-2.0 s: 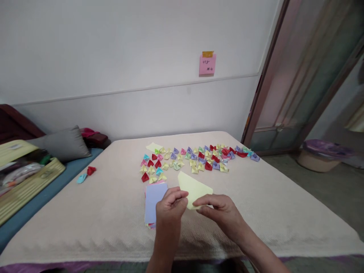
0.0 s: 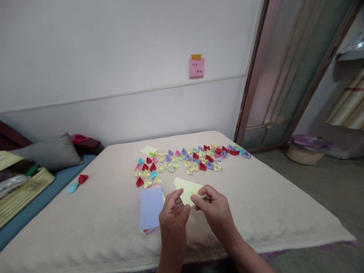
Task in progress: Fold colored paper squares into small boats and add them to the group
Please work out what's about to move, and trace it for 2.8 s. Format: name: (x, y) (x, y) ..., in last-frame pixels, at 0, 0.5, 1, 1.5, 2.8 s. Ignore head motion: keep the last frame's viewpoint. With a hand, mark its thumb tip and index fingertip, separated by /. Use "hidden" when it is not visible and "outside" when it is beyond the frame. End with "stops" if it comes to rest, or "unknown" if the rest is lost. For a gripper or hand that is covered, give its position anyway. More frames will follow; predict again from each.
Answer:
pale yellow paper sheet: (188, 191) (190, 190) (189, 191) (188, 189) (186, 199)
left hand: (188, 203)/(182, 190) (188, 204)/(182, 190) (188, 203)/(181, 189) (187, 202)/(179, 189) (187, 201)/(174, 186)
right hand: (193, 195)/(201, 201) (193, 195)/(200, 179) (196, 190)/(195, 182) (189, 203)/(187, 198) (194, 201)/(191, 189)

